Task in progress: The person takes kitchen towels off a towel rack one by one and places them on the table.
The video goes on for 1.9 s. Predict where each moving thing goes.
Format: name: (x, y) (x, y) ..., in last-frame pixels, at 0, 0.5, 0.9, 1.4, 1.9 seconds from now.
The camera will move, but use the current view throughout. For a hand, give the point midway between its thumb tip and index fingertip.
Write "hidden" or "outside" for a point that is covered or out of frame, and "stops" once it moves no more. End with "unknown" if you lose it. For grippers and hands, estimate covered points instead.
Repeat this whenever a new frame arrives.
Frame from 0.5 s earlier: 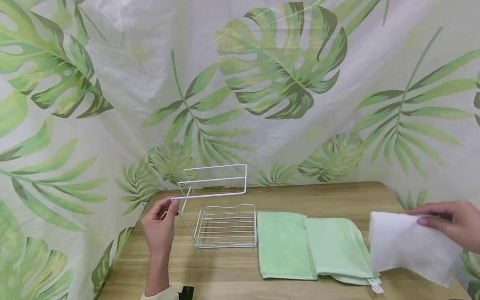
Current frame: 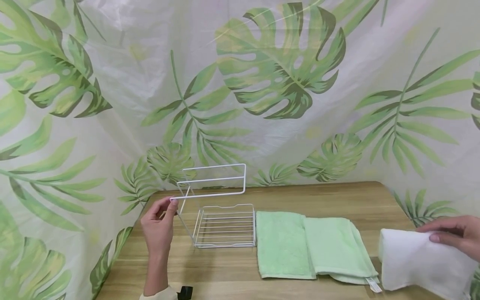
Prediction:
white folded kitchen towel: (425, 262) (417, 266) (404, 259) (394, 252) (390, 249)
right hand: (409, 233) (397, 236) (382, 223) (369, 216) (364, 216)

